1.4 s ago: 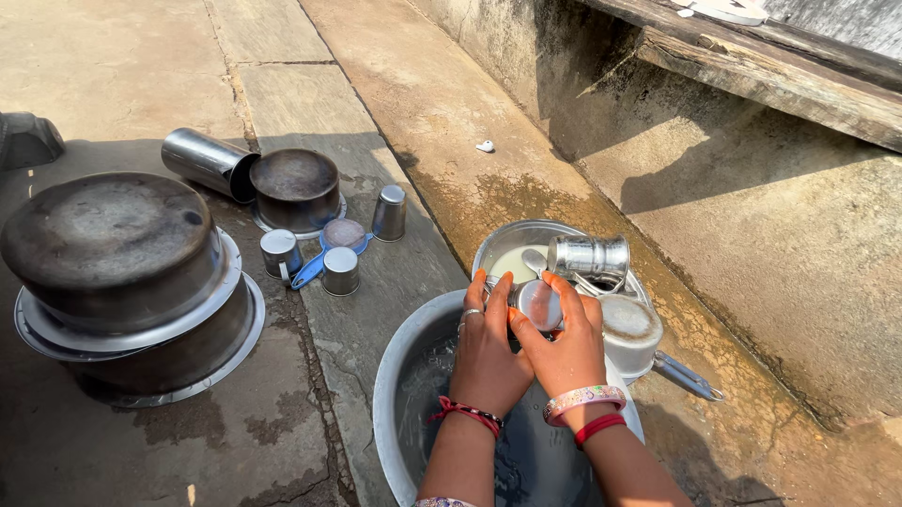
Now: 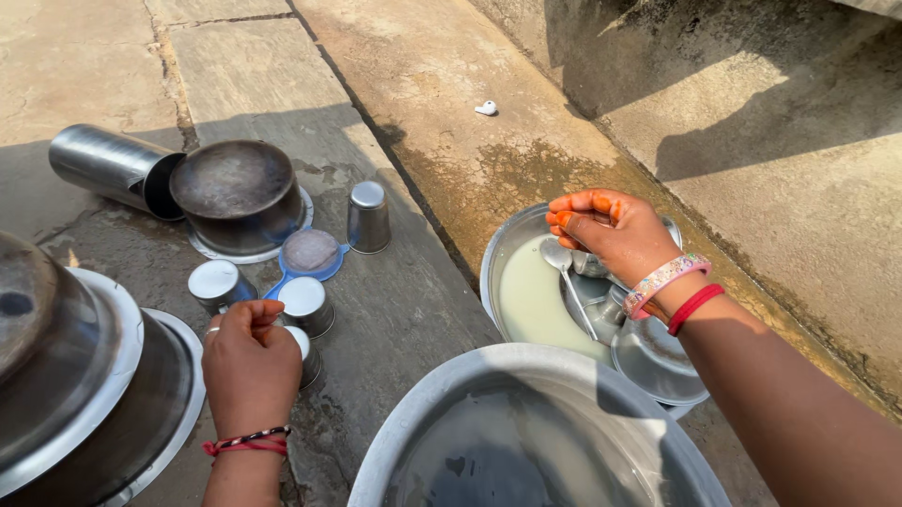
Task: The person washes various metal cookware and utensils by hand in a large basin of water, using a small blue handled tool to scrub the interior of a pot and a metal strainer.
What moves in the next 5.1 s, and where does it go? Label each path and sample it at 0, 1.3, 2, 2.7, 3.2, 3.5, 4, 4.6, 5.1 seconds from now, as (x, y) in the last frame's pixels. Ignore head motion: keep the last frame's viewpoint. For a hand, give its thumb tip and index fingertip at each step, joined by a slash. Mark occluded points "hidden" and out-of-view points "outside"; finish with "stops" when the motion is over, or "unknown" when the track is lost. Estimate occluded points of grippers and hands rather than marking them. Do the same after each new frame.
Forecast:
aluminium saucepan with blue handle: (660, 361) (665, 345) (606, 274) (556, 257) (610, 266) (605, 256) (601, 264) (549, 247) (579, 310)
left hand: (277, 333)/(271, 312) (569, 267)/(577, 263) (531, 258)/(523, 247) (525, 262)/(524, 251) (520, 261)/(515, 251) (518, 267)/(510, 254) (521, 268)/(513, 253) (521, 267)/(512, 253) (515, 265)/(501, 250)
right hand: (564, 219)/(552, 211) (723, 400)/(725, 365) (652, 332)/(653, 319) (605, 314)/(592, 291) (639, 312)/(629, 320) (643, 304)/(629, 312) (625, 335)/(628, 312) (607, 301)/(590, 277) (660, 341)/(636, 320)

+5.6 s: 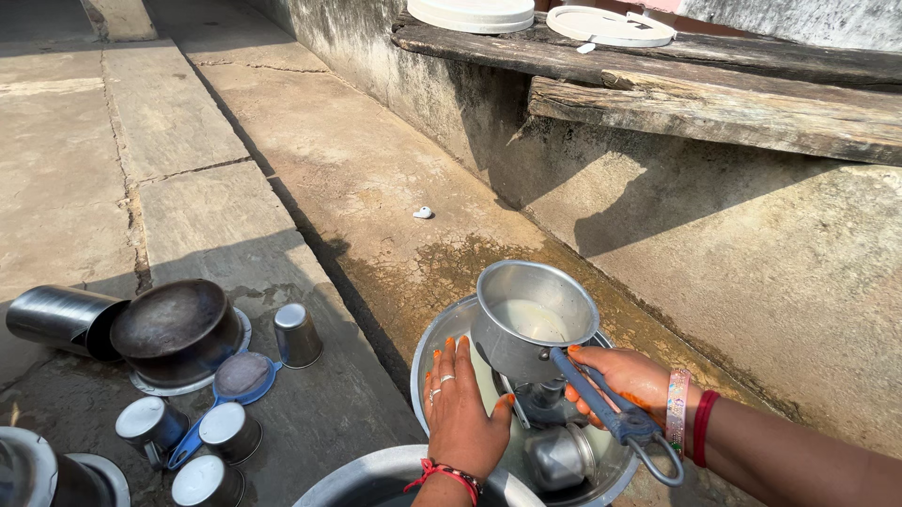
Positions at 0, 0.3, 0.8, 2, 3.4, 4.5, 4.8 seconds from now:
aluminium saucepan with blue handle: (533, 323) (576, 312) (629, 338) (622, 391) (608, 415) (738, 440) (637, 397)
left hand: (499, 399)/(456, 339) (585, 357)/(529, 296) (591, 281)/(580, 273) (609, 308)/(603, 332) (538, 311)/(554, 342) (787, 361)/(718, 342) (666, 348)/(627, 355)
right hand: (571, 351)/(570, 384) (546, 314)/(535, 356) (600, 322)/(584, 298) (606, 402)/(591, 380) (676, 422)/(647, 399) (659, 429)/(639, 432) (690, 358)/(666, 365)

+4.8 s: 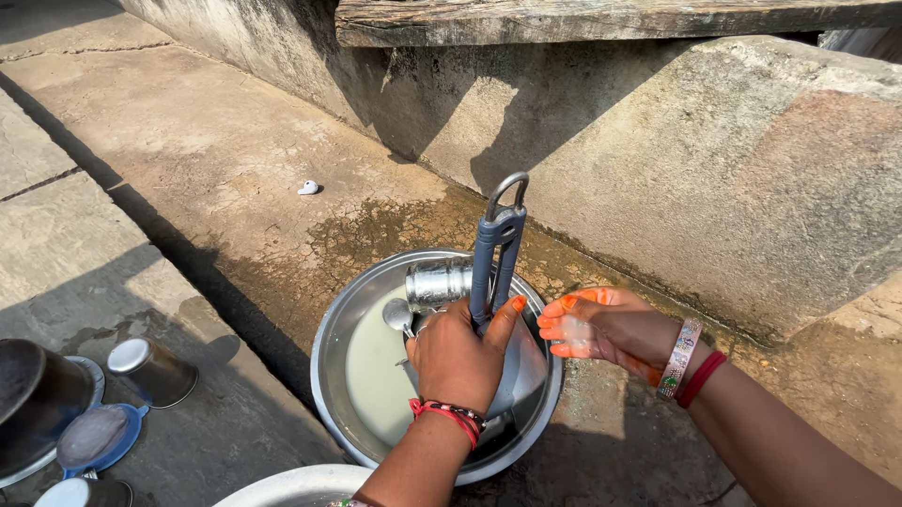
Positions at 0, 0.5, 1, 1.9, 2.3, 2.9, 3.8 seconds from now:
aluminium saucepan with blue handle: (505, 369) (514, 381) (532, 403) (486, 490) (484, 493) (501, 416) outside
left hand: (525, 309)/(494, 323) (485, 294)/(481, 347) (471, 292)/(486, 318) (337, 499)/(367, 503) (465, 406)/(478, 419) (361, 398)/(389, 390) (301, 448)/(317, 442)
right hand: (571, 303)/(553, 314) (520, 337)/(527, 331) (588, 365)/(556, 331) (466, 454)/(465, 447) (472, 450)/(448, 435) (540, 349)/(534, 359) (358, 476)/outside

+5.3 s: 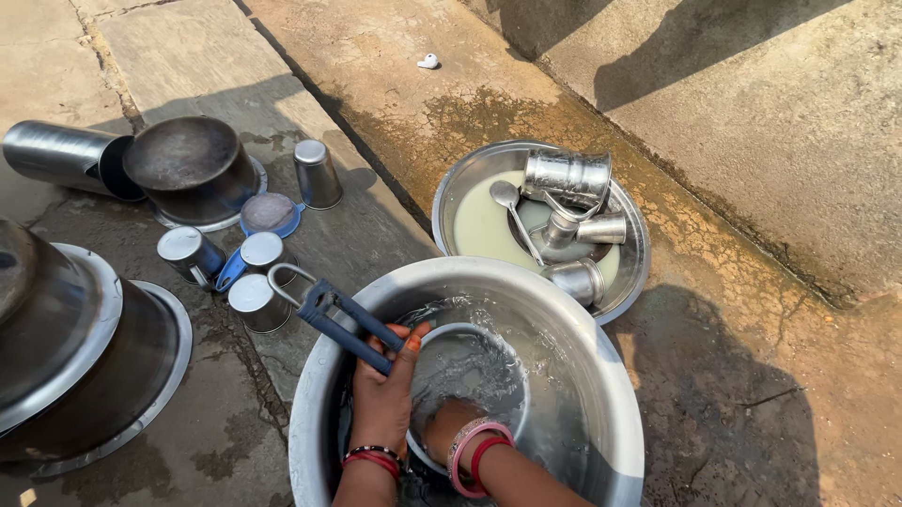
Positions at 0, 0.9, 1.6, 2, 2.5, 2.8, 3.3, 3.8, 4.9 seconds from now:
aluminium saucepan with blue handle: (465, 394) (478, 387) (484, 395) (484, 393) (489, 386) (491, 394) (492, 394) (480, 387) (509, 446)
left hand: (415, 340)/(407, 332) (439, 341)/(444, 335) (446, 349)/(427, 375) (416, 333)/(426, 336) (427, 323)/(424, 315) (448, 381)/(436, 361) (436, 382)/(443, 342) (389, 289)/(393, 281) (477, 329)/(459, 287)
right hand: (440, 437)/(452, 412) (423, 413)/(411, 388) (439, 477)/(447, 460) (449, 466)/(459, 451) (436, 460)/(457, 446) (444, 453)/(444, 440) (440, 457)/(448, 446) (469, 359)/(459, 373) (466, 310)/(446, 285)

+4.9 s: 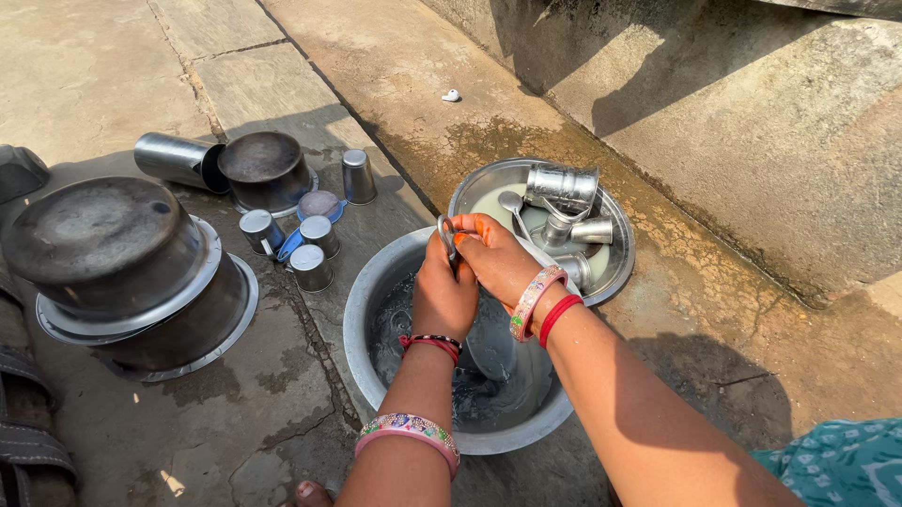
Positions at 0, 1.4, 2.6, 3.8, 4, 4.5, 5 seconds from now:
aluminium saucepan with blue handle: (486, 345) (490, 307) (458, 358) (446, 342) (448, 336) (482, 348) (489, 355)
left hand: (464, 258)/(453, 230) (440, 267)/(465, 293) (464, 303)/(461, 283) (438, 304)/(443, 288) (441, 305)/(443, 291) (378, 447)/(364, 433) (365, 492)/(350, 478)
right hand: (456, 243)/(444, 229) (604, 179)/(536, 216) (494, 231)/(495, 230) (462, 350)/(461, 312) (436, 360)/(439, 335) (424, 334)/(417, 325) (457, 383)/(465, 388)

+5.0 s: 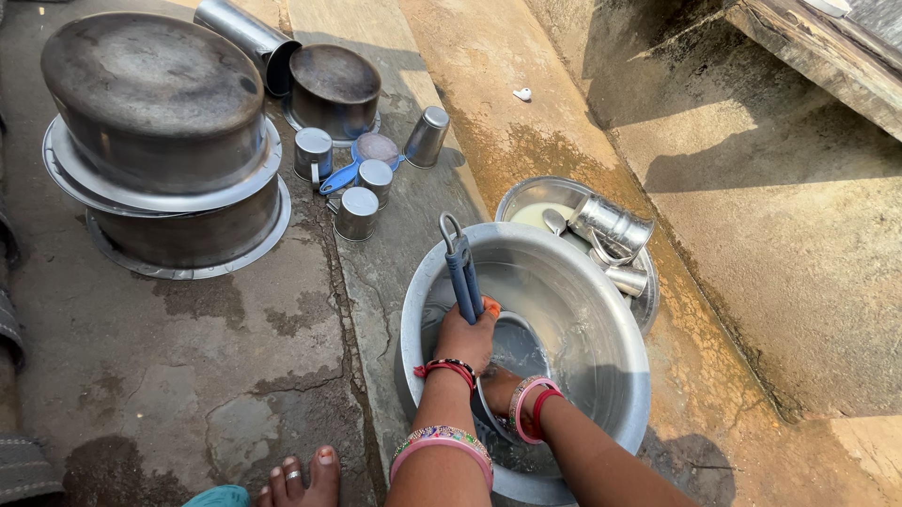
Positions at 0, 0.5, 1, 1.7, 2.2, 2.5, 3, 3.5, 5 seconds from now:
aluminium saucepan with blue handle: (505, 369) (504, 384) (510, 359) (536, 378) (537, 370) (534, 369) (531, 354) (541, 364) (549, 365)
left hand: (333, 463)/(323, 443) (490, 305)/(484, 315) (497, 299)/(496, 298) (512, 199)/(513, 199) (542, 215)/(554, 179) (547, 208)/(551, 196) (495, 214)/(486, 215) (491, 226)/(483, 225) (616, 239)/(614, 196)
right hand: (481, 391)/(483, 397) (482, 326)/(473, 328) (482, 369)/(483, 395) (559, 216)/(530, 222) (564, 235)/(560, 192) (560, 251)/(553, 235) (579, 315)/(590, 295) (571, 297)/(573, 292) (627, 242)/(615, 222)

